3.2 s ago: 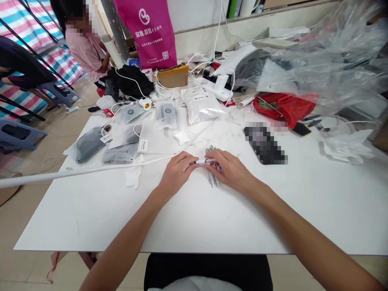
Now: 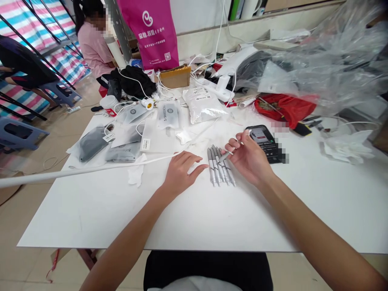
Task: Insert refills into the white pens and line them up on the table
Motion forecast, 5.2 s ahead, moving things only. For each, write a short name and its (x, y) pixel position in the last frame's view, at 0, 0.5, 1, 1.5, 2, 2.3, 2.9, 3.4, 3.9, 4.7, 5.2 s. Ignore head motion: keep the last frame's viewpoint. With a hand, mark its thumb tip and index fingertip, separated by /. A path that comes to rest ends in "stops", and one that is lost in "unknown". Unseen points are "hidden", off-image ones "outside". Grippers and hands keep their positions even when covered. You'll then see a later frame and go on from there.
white pen with grey grip: (229, 153) (248, 156) (233, 154) (212, 156) (190, 171) (186, 175) (182, 186) stops
white pen with grey grip: (211, 167) (211, 167) (211, 167) hidden hidden hidden (204, 169) (209, 160) (204, 163) (207, 161) (209, 158)
left hand: (208, 165)/(202, 163) (205, 164)/(202, 165) (219, 180)/(215, 164) (195, 152)/(192, 146) (195, 154)/(190, 149) (193, 158)/(191, 152) (195, 158)/(194, 157) (197, 159)/(196, 158) (198, 155)/(200, 147) (196, 152)/(190, 159) (201, 157)/(197, 146)
right hand: (248, 127)/(240, 143) (256, 132)/(260, 148) (251, 130)/(249, 147) (218, 163)/(209, 156) (202, 175)/(208, 168) (204, 169)/(212, 167) (204, 169)/(213, 169) (210, 165)/(213, 168) (206, 169)/(208, 170) (207, 166)/(207, 166) (209, 164)/(209, 164)

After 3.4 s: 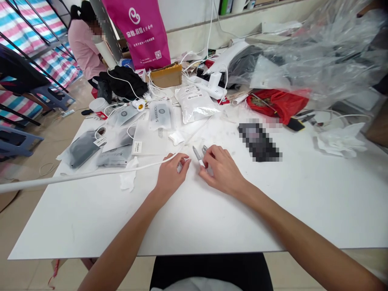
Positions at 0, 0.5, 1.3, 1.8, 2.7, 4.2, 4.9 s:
white pen with grey grip: (201, 162) (195, 165) (198, 164) (199, 160) (197, 161) (207, 163) (207, 170)
left hand: (189, 161)/(189, 160) (188, 158)/(191, 149) (186, 155)/(181, 161) (191, 160)/(187, 148) (189, 155)/(189, 158) (195, 163)/(198, 159) (198, 166)/(199, 162)
right hand: (203, 166)/(206, 169) (198, 171)/(201, 171) (199, 168)/(200, 167) (201, 166)/(202, 165) (202, 164)/(202, 162) (202, 165)/(199, 162) (201, 169)/(193, 166)

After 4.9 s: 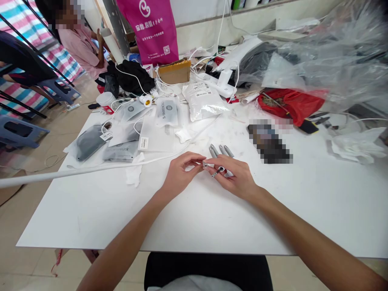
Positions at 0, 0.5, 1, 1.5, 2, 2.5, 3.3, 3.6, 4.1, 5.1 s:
white pen with grey grip: (216, 169) (217, 168) (216, 159) (218, 168) (217, 167) (222, 160) (212, 161) (211, 159) stops
thin black pen refill: hidden hidden hidden (214, 171) (213, 169) (218, 157) (207, 159) stops
left hand: (206, 165)/(207, 160) (208, 167)/(206, 162) (202, 159)/(202, 157) (211, 168)/(208, 159) (209, 165)/(206, 159) (201, 157)/(200, 152) (203, 160)/(203, 158) (198, 155)/(199, 156) (198, 156)/(200, 156) (203, 159)/(201, 155)
right hand: (210, 168)/(201, 164) (210, 167)/(203, 165) (213, 160)/(210, 156) (214, 165)/(204, 161) (211, 165)/(206, 161) (213, 160)/(211, 159) (209, 163)/(207, 163) stops

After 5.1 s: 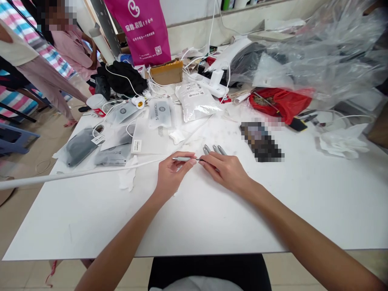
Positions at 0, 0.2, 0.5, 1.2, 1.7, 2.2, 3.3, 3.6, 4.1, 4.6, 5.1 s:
white pen with grey grip: (202, 161) (203, 160) (202, 158) (203, 167) (209, 162) (213, 136) (243, 50) (235, 52) (230, 51) (223, 55) (208, 66)
thin black pen refill: (198, 159) (198, 158) (196, 157) (197, 167) (195, 161) (185, 147) (195, 64) (190, 69) (193, 77) (189, 76) (177, 76)
left hand: (196, 161)/(195, 157) (195, 160)/(194, 154) (193, 159)/(191, 152) (197, 169)/(198, 167) (185, 164)/(197, 161) (183, 149)/(196, 145) (211, 55)/(211, 56) (206, 57)/(207, 64) (209, 71)/(203, 70) (204, 70)/(201, 71) (195, 64)/(187, 68)
right hand: (203, 163)/(201, 163) (204, 163)/(201, 162) (204, 162)/(201, 162) (200, 169)/(197, 165) (205, 164)/(202, 161) (208, 136)/(208, 139) (218, 60)/(230, 48) (216, 63)/(225, 49) (211, 67)/(213, 56) (211, 67)/(208, 59) (196, 71)/(201, 68)

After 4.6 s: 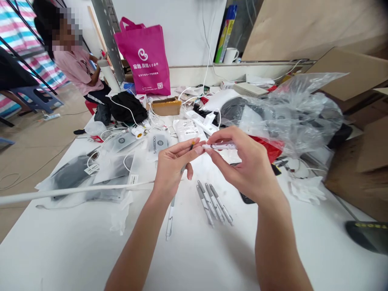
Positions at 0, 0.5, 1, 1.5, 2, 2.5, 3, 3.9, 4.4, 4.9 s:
white pen with grey grip: (221, 147) (208, 142) (209, 144) (211, 150) (203, 143) (201, 147) (201, 158) (210, 142) (209, 138) (222, 147)
thin black pen refill: (192, 146) (183, 146) hidden hidden hidden hidden hidden hidden hidden hidden
left hand: (205, 149)/(202, 141) (199, 145)/(191, 137) (200, 142)/(196, 140) (196, 141)/(193, 138) (195, 142)/(193, 139) (192, 152)/(196, 150) (197, 161)/(200, 163) (211, 156)/(216, 155) (208, 154)/(219, 143) (216, 159)/(223, 177)
right hand: (211, 151)/(209, 146) (199, 146)/(202, 141) (203, 147)/(197, 144) (204, 149)/(196, 143) (203, 147)/(199, 148) (205, 147)/(197, 146) (199, 158)/(193, 153) (247, 205)/(260, 195) stops

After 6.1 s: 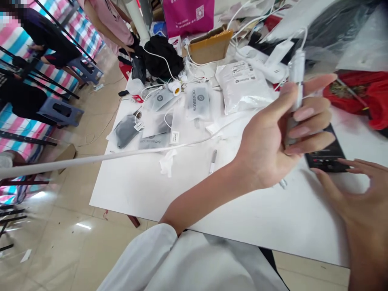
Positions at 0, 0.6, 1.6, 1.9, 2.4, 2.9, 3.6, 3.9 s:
white pen with grey grip: (295, 99) (293, 92) (299, 90) (311, 84) (321, 72) (310, 85) (383, 51) (268, 143)
left hand: (295, 85)/(342, 87) (287, 77)/(369, 69) (291, 84)/(352, 68) (299, 74)/outside unknown
right hand: (309, 171)/(341, 163) (308, 171)/(342, 164) (314, 169)/(341, 161) (304, 172)/(333, 159) (302, 173)/(333, 154) (307, 171)/(336, 165) (307, 172)/(342, 159) (297, 173)/(336, 161)

